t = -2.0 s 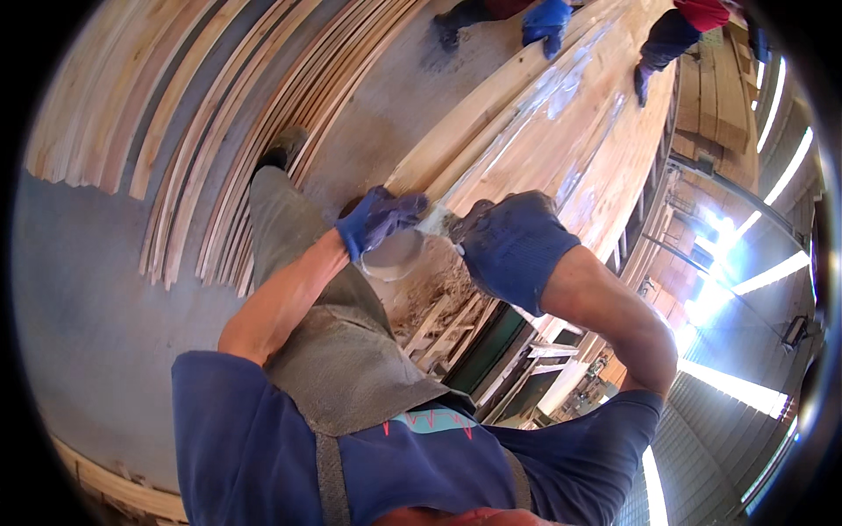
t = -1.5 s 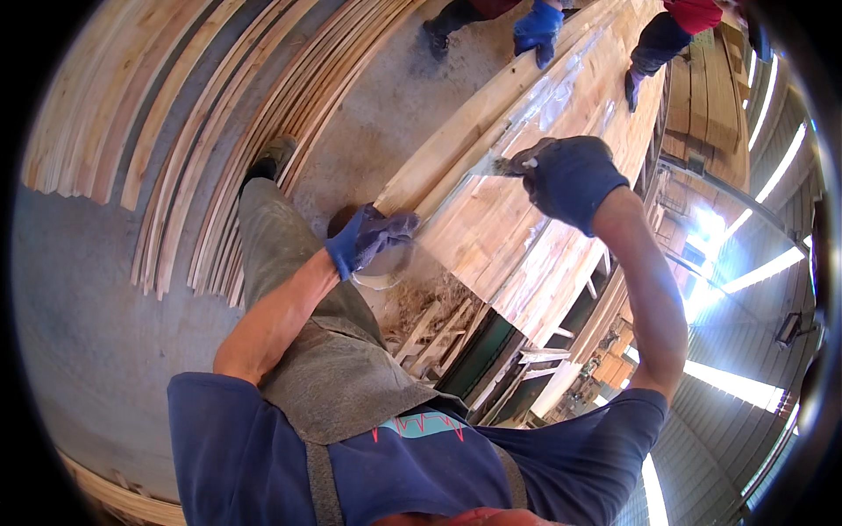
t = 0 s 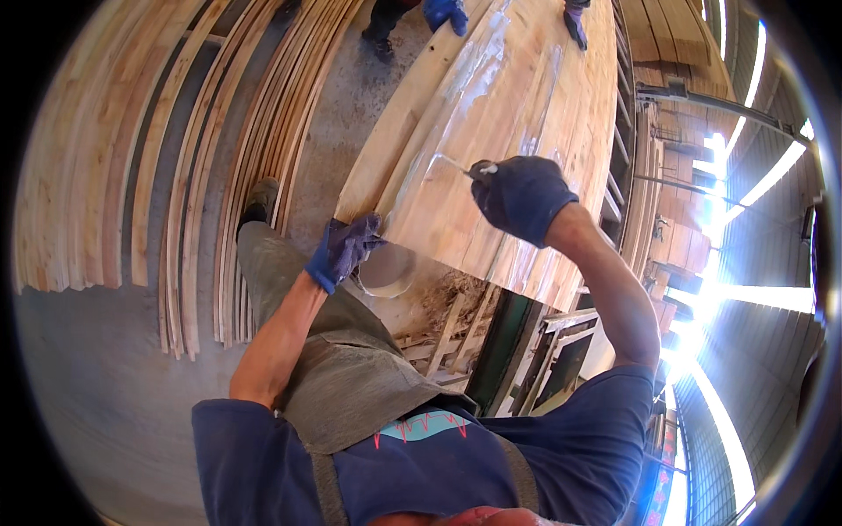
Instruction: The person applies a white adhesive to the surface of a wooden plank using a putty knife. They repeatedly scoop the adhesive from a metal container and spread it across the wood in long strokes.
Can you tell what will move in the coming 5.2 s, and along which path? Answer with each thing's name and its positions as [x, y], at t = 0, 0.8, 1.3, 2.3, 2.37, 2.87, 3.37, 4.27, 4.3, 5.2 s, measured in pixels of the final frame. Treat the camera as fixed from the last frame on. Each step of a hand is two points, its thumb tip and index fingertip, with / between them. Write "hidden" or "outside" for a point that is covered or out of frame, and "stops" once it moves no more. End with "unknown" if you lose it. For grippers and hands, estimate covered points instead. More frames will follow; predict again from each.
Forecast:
putty knife: [463, 170] [466, 118] [449, 133] [483, 70] [484, 65] [488, 69] [501, 67] [444, 170] [443, 171] [473, 152]
right hand: [485, 185]/[496, 192] [496, 118]/[501, 119] [479, 134]/[487, 130] [504, 64]/[504, 66] [507, 62]/[507, 64] [509, 76]/[505, 74] [524, 84]/[515, 74] [477, 189]/[491, 181] [473, 194]/[488, 186] [515, 179]/[515, 165]

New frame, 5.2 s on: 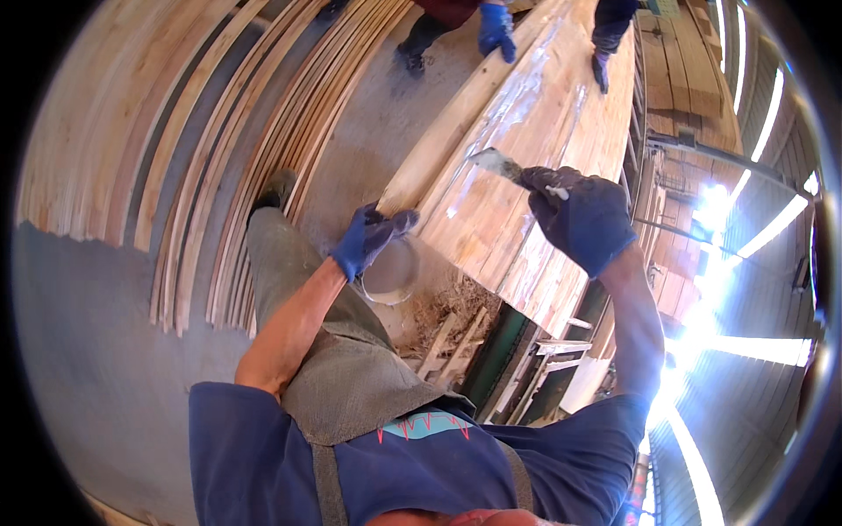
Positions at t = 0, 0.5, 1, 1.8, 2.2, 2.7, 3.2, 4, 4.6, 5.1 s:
putty knife: [509, 170] [495, 142] [563, 107] [394, 327] [381, 310] [368, 293] [437, 341] [573, 57] [552, 33] [561, 26]
long wooden strip: [447, 128] [449, 116] [449, 121] [394, 102] [407, 97] [422, 91] [425, 82] [453, 94] [446, 123] [449, 131]
left hand: [411, 219]/[409, 211] [391, 208]/[396, 214] [382, 216]/[386, 224] [336, 173]/[349, 178] [334, 175]/[335, 149] [348, 214]/[341, 199] [334, 176]/[340, 203] [372, 232]/[365, 242] [370, 251]/[367, 260] [376, 253]/[371, 262]
right hand: [543, 197]/[543, 186] [528, 153]/[517, 148] [584, 122]/[579, 117] [397, 333]/[395, 331] [364, 267]/[364, 267] [366, 300]/[366, 299] [438, 361]/[431, 349] [589, 79]/[580, 74] [574, 55]/[565, 47] [569, 32]/[565, 33]

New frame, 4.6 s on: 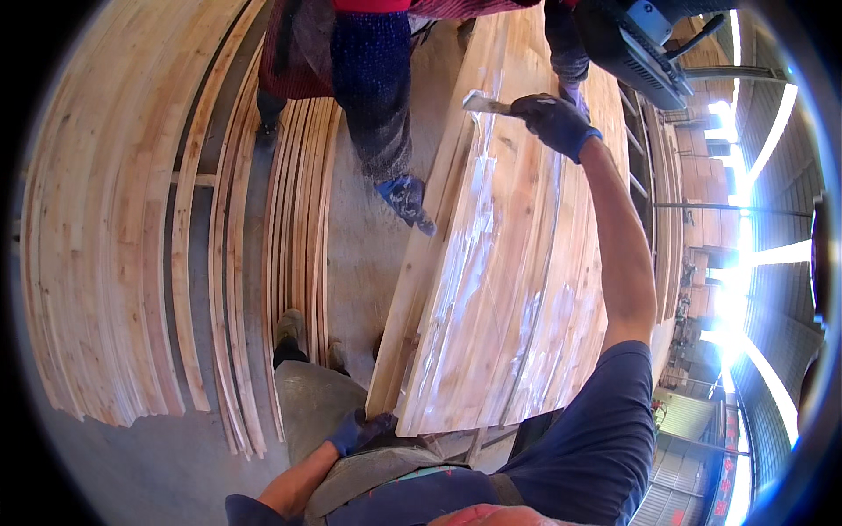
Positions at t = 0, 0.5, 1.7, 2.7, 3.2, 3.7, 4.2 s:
putty knife: [495, 107] [503, 89] [472, 199] [491, 91] [461, 228] [426, 368] [412, 438]
long wooden strip: [418, 256] [424, 267] [421, 281] [433, 274] [420, 304] [414, 310] [405, 315]
left hand: [387, 419]/[389, 420] [391, 423]/[392, 424] [391, 411]/[391, 406] [393, 418]/[394, 416] [393, 416]/[393, 412] [393, 410]/[394, 401] [389, 405]/[396, 396]
right hand: [530, 128]/[517, 120] [515, 96]/[511, 95] [510, 202]/[497, 199] [501, 97]/[499, 96] [492, 234]/[483, 226] [457, 382]/[468, 367] [442, 460]/[432, 445]

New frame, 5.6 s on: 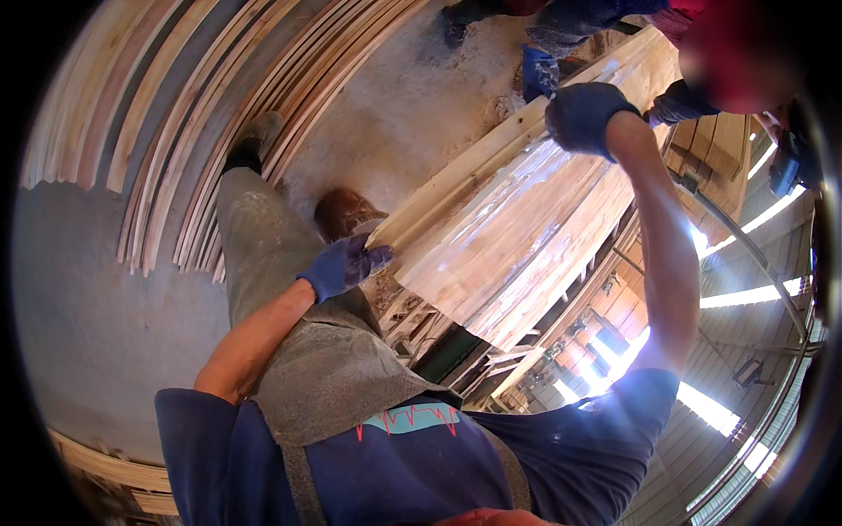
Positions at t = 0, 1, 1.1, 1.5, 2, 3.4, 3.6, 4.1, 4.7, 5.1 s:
putty knife: hidden [429, 280] [452, 258] [481, 231] [547, 200] [552, 201] [587, 159] [524, 239] [564, 150] [608, 104]
long wooden strip: [468, 166] [455, 170] [455, 170] [456, 167] [459, 161] [469, 152] [471, 154] [471, 161] [473, 156] [486, 146]
left hand: [385, 253]/[386, 242] [380, 241]/[390, 239] [378, 238]/[388, 239] [379, 241]/[390, 238] [365, 244]/[376, 240] [379, 253]/[379, 245] [373, 254]/[376, 247] [384, 253]/[389, 238] [373, 256]/[381, 243] [373, 261]/[377, 247]
right hand: [560, 122]/[568, 126] [466, 305]/[461, 290] [493, 290]/[486, 273] [521, 259]/[515, 245] [567, 231]/[560, 210] [577, 226]/[570, 215] [606, 188]/[606, 175] [562, 251]/[554, 236] [589, 181]/[586, 167] [632, 120]/[629, 118]

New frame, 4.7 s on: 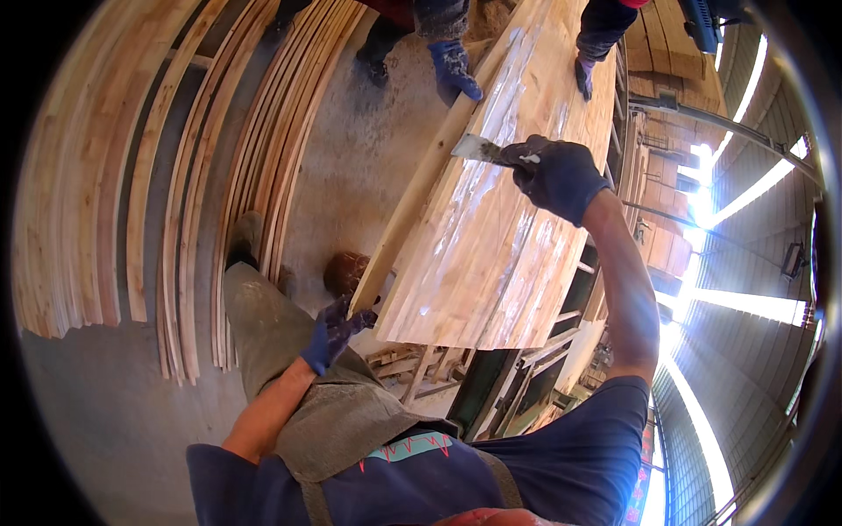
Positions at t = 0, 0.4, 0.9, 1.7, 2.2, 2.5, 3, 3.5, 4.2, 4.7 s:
putty knife: [489, 153] [521, 80] [550, 53] [551, 88] [540, 46] [532, 48] [536, 51] [512, 91] [516, 94] [510, 106]
long wooden strip: [418, 193] [432, 175] [439, 177] [428, 170] [433, 180] [433, 183] [430, 182] [431, 184] [425, 188] [422, 195]
left hand: [364, 316]/[369, 301] [369, 318]/[370, 304] [372, 325]/[368, 312] [370, 324]/[365, 310] [371, 331]/[364, 313] [372, 329]/[362, 311] [372, 329]/[366, 311] [376, 328]/[368, 312] [376, 321]/[370, 305] [376, 320]/[367, 303]
right hand: [526, 171]/[519, 158] [552, 84]/[550, 83] [558, 60]/[556, 60] [574, 111]/[568, 101] [564, 62]/[556, 56] [545, 58]/[541, 58] [548, 65]/[544, 62] [529, 101]/[523, 97] [543, 104]/[529, 102] [539, 116]/[526, 112]

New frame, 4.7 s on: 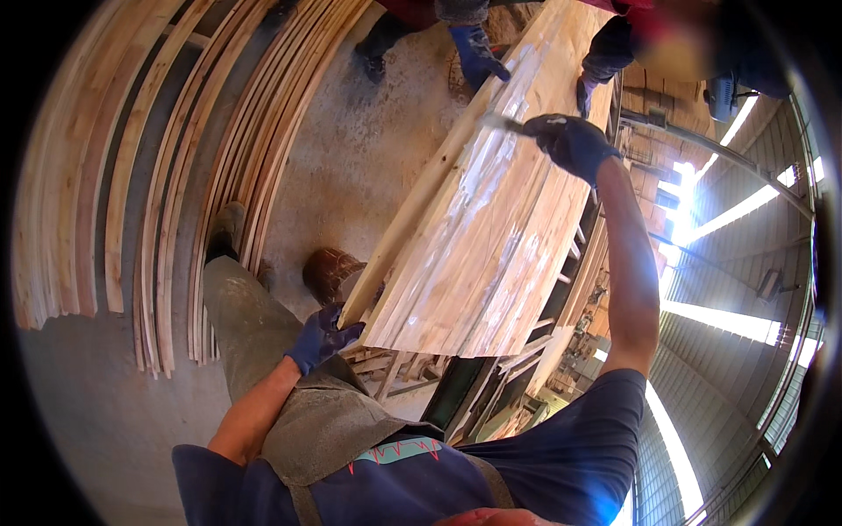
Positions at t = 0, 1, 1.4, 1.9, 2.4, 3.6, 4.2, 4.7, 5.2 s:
putty knife: [510, 125] [502, 128] [499, 141] [525, 154] [507, 184] [466, 215] [482, 177] [479, 180] [432, 262]
long wooden strip: [413, 205] [411, 206] [408, 206] [405, 198] [403, 194] [403, 213] [403, 218] [400, 226] [395, 220]
left hand: [362, 329]/[352, 311] [361, 330]/[348, 312] [356, 332]/[346, 313] [348, 330]/[339, 315] [349, 317]/[349, 306] [359, 318]/[357, 299] [361, 321]/[354, 300] [360, 324]/[350, 300] [354, 318]/[350, 307]
right hand: [538, 138]/[526, 133] [533, 138]/[533, 133] [529, 162]/[528, 154] [537, 165]/[534, 167] [523, 202]/[520, 199] [494, 235]/[494, 223] [504, 194]/[508, 193] [497, 204]/[501, 203] [460, 290]/[455, 274]

